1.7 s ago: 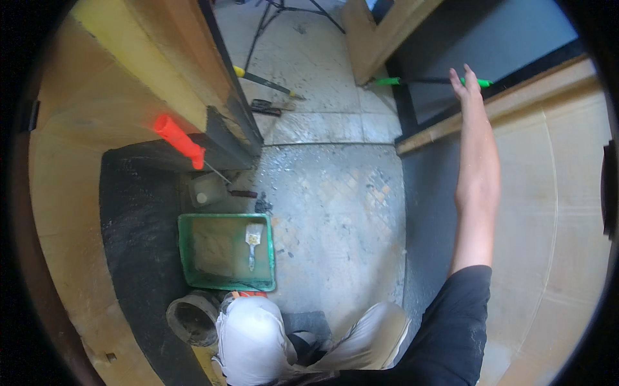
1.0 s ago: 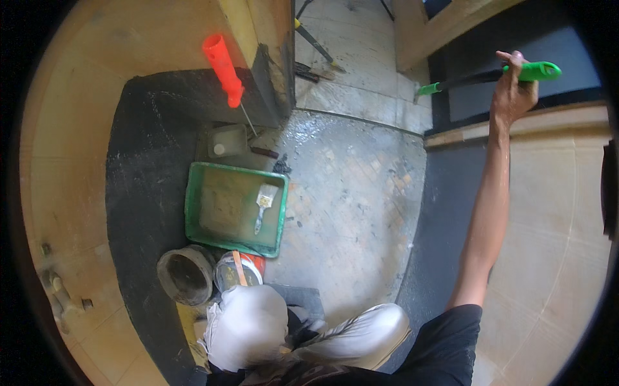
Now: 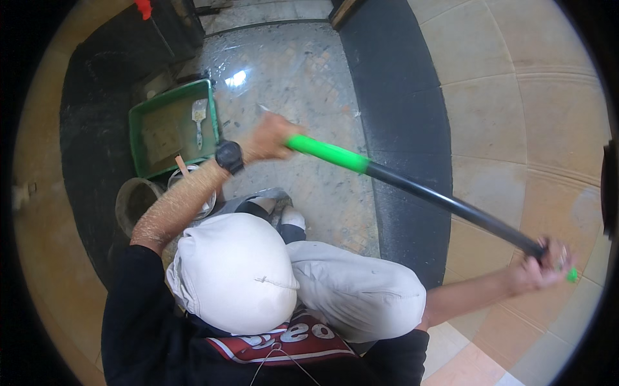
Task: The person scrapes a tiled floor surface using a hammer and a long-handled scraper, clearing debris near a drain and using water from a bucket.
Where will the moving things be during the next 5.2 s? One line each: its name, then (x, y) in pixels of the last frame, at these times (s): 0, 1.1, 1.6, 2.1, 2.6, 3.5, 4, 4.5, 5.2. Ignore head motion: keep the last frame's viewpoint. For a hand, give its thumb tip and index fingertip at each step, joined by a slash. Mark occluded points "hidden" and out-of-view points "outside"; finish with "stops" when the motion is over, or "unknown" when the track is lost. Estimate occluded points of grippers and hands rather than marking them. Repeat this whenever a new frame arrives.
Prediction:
long-handled scraper with black pole and green grips: (411, 186) (344, 182) (342, 205) (348, 193) (338, 216) (306, 186) (391, 207) (441, 214) (531, 217)
left hand: (287, 144)/(280, 136) (269, 124)/(246, 132) (247, 161)/(231, 156) (251, 129)/(230, 138) (243, 148)/(219, 153) (227, 173)/(220, 169) (307, 197)/(312, 175) (336, 193)/(359, 151) (381, 211)/(374, 179)
right hand: (572, 258)/(558, 269) (552, 274)/(535, 277) (562, 280)/(544, 291) (558, 270)/(539, 278) (556, 276)/(540, 290) (551, 225)/(537, 200) (572, 268)/(558, 259) (568, 240)/(538, 240) (501, 187)/(461, 197)

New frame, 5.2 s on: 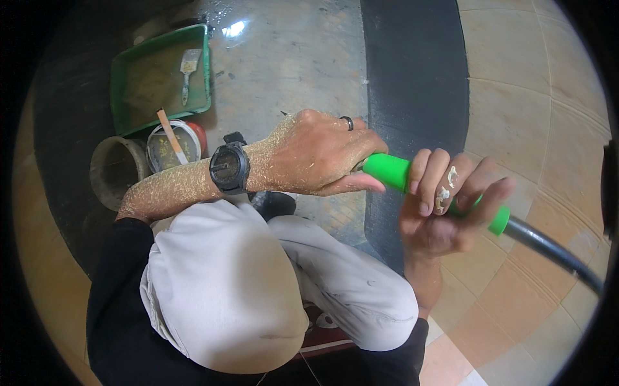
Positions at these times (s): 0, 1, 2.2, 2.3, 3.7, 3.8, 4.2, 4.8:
long-handled scraper with black pole and green grips: (527, 234) (549, 282) (538, 281) (538, 283) (338, 73) (341, 78) (339, 102) (348, 134)
left hand: (370, 191)/(369, 154) (357, 234)/(347, 223) (353, 227)/(334, 209) (351, 230)/(332, 211) (171, 9)/outside outside outside outside/(318, 28)
right hand: (515, 199)/(469, 197) (533, 267)/(471, 262) (529, 251)/(481, 264) (529, 257)/(480, 266) (434, 201)/(452, 201) (424, 194)/(438, 195) (361, 170)/(359, 185) (351, 165)/(356, 159)

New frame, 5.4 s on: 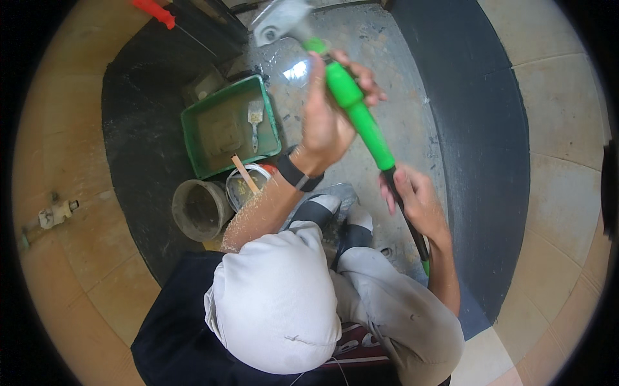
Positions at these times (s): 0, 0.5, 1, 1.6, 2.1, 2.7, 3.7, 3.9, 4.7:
long-handled scraper with black pole and green grips: (389, 176) (390, 173) (381, 201) (377, 201) (378, 211) (383, 226) (390, 206) (394, 232) (385, 220)
left hand: (306, 55)/(348, 68) (345, 38)/(381, 45) (308, 26)/(326, 92) (279, 38)/(322, 70) (263, 40)/(304, 77) (230, 43)/(286, 76) (296, 60)/(282, 132) (278, 76)/(281, 149) (246, 61)/(243, 128)
right hand: (386, 167)/(385, 180) (369, 142)/(390, 133) (342, 173)/(359, 188) (342, 194)/(354, 203) (341, 209)/(350, 215) (344, 233)/(353, 235) (350, 196)/(366, 199) (345, 240)/(359, 245) (347, 212)/(353, 211)

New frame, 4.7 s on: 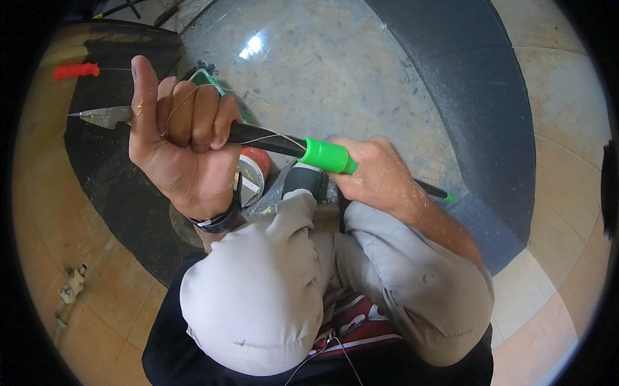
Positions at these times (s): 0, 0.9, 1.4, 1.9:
long-handled scraper with black pole and green grips: (360, 169) (388, 198) (365, 141) (367, 134)
left hand: (128, 74)/(156, 134) (148, 58)/(162, 125) (174, 27)/(185, 29) (297, 21)/(315, 30)
right hand: (323, 171)/(332, 166) (353, 217)/(368, 216) (419, 199)/(429, 203) (406, 258)/(410, 257)

